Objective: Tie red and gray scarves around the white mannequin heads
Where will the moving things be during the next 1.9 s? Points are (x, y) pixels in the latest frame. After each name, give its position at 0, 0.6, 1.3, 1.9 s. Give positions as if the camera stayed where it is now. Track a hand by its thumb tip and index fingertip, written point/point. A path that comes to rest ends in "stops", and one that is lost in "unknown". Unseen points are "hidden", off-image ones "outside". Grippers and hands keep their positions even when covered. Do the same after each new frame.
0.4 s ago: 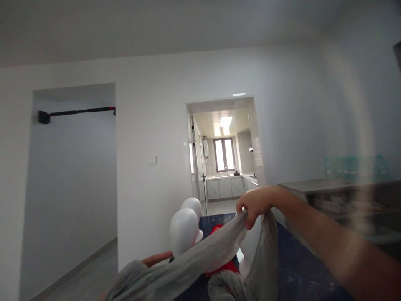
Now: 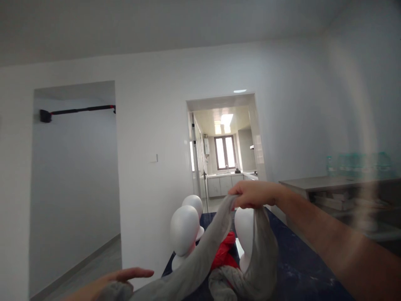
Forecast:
gray scarf: (216, 234) (201, 245) (205, 205) (259, 225)

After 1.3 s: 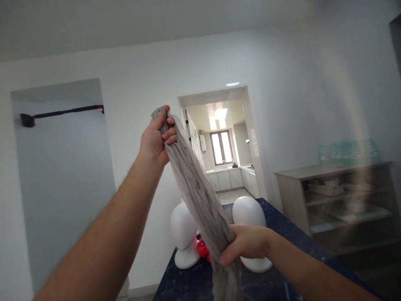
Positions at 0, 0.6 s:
gray scarf: (200, 201) (255, 216)
left hand: (163, 114)/(169, 110) (194, 171)/(197, 173)
right hand: (228, 270)/(214, 260) (311, 257)/(308, 251)

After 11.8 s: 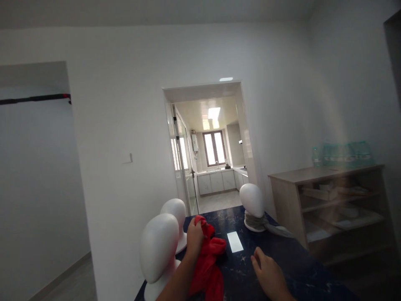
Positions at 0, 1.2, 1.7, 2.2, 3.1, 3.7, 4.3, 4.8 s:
red scarf: (206, 255) (224, 219) (254, 217) (259, 270) hidden hidden hidden hidden
white mannequin head: (159, 253) (159, 253) (159, 253) (159, 253) (159, 253) (161, 253) (223, 273) (239, 278)
left hand: (201, 220)/(203, 222) (174, 239)/(172, 243) outside/(194, 294) (250, 265)/(256, 231) outside/(213, 288) (171, 271)/(160, 266) outside/(210, 275) outside/(228, 280)
right hand: (254, 257)/(254, 263) (247, 225)/(249, 223) (258, 209)/(247, 201) (223, 203)/(210, 191) unknown

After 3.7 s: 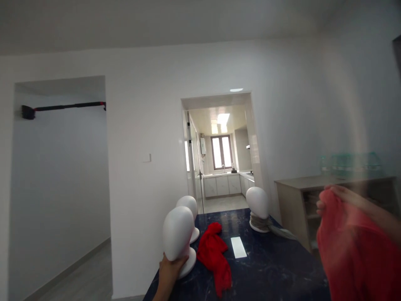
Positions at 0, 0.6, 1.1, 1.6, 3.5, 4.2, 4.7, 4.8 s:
red scarf: hidden hidden hidden (327, 265) (258, 210) (286, 284) outside outside
white mannequin head: (178, 238) (233, 255) (245, 263) stops
left hand: (185, 255)/(176, 250) (240, 284)/(219, 259) (258, 291)/(234, 266) (226, 282)/(220, 261) (219, 192)/(220, 193) (212, 255)/(208, 251) outside/(225, 279) (250, 298)/(225, 273)

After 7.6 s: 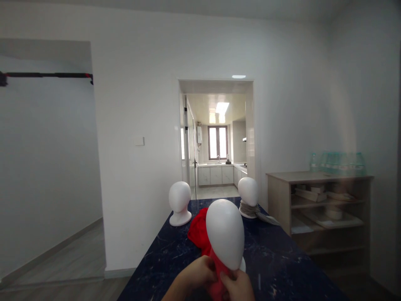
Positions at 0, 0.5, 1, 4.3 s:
left hand: (215, 284)/(220, 282) (216, 270)/(222, 268) (217, 267)/(216, 262) unknown
right hand: (219, 269)/(220, 273) (223, 274)/(220, 261) (222, 284)/(220, 273) (249, 294)/(245, 295)

